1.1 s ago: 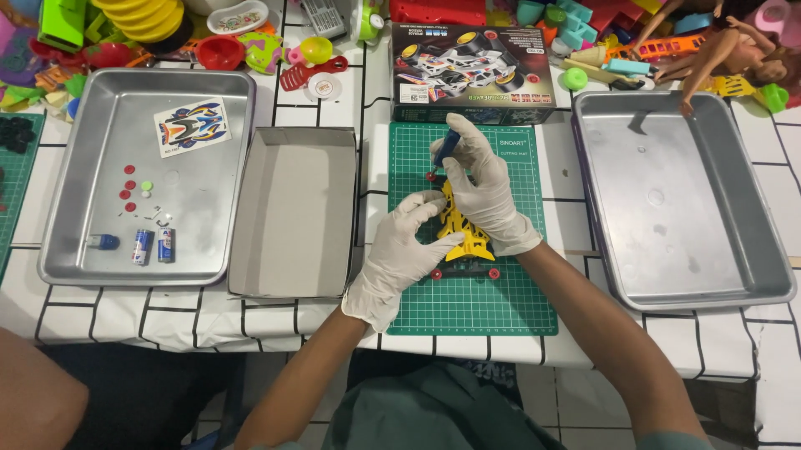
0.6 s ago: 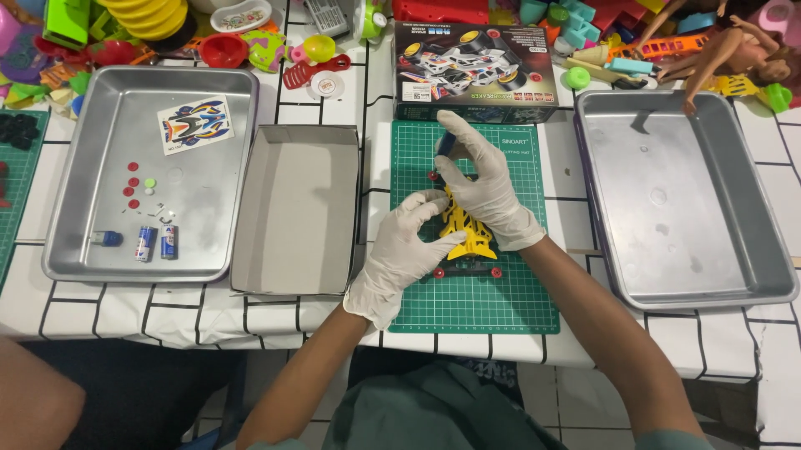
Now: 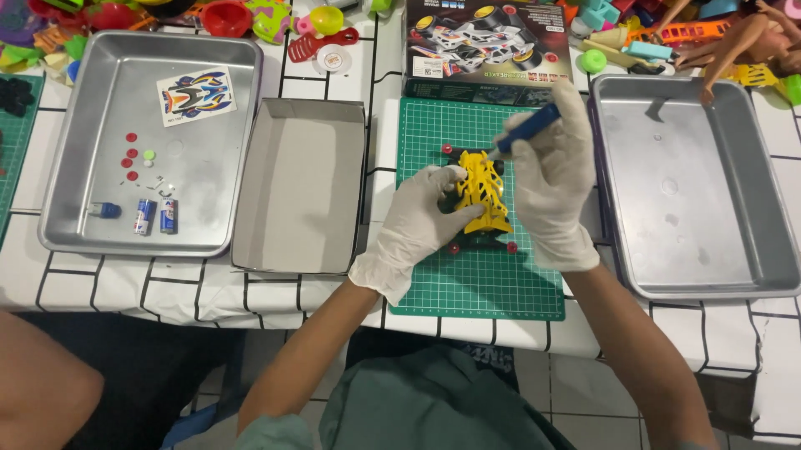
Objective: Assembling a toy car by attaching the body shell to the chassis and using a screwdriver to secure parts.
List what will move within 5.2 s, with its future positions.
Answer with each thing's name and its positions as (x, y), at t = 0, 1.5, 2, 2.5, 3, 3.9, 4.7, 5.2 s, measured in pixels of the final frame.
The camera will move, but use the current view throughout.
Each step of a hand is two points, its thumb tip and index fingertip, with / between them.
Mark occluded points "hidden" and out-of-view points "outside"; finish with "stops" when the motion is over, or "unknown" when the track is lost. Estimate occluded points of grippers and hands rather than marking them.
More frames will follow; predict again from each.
yellow and black toy car: (481, 198) (480, 185) (481, 186) (489, 192) (489, 192) (482, 191) (307, 193) (298, 197)
blue-handled screwdriver: (523, 131) (476, 227) (472, 236) (534, 204) (254, 150) (176, 193) stops
left hand: (483, 208)/(466, 179) (483, 203)/(465, 167) (485, 202)/(463, 168) (473, 190)/(472, 192) (269, 152)/(266, 143) (496, 215)/(453, 200) (310, 196)/(301, 193) (269, 264)/(274, 307)
right hand: (519, 137)/(557, 88) (470, 232)/(482, 204) (471, 236)/(470, 216) (518, 211)/(543, 224) (524, 218)/(522, 200) (511, 188)/(501, 196) (409, 177)/(399, 167) (405, 186)/(395, 177)

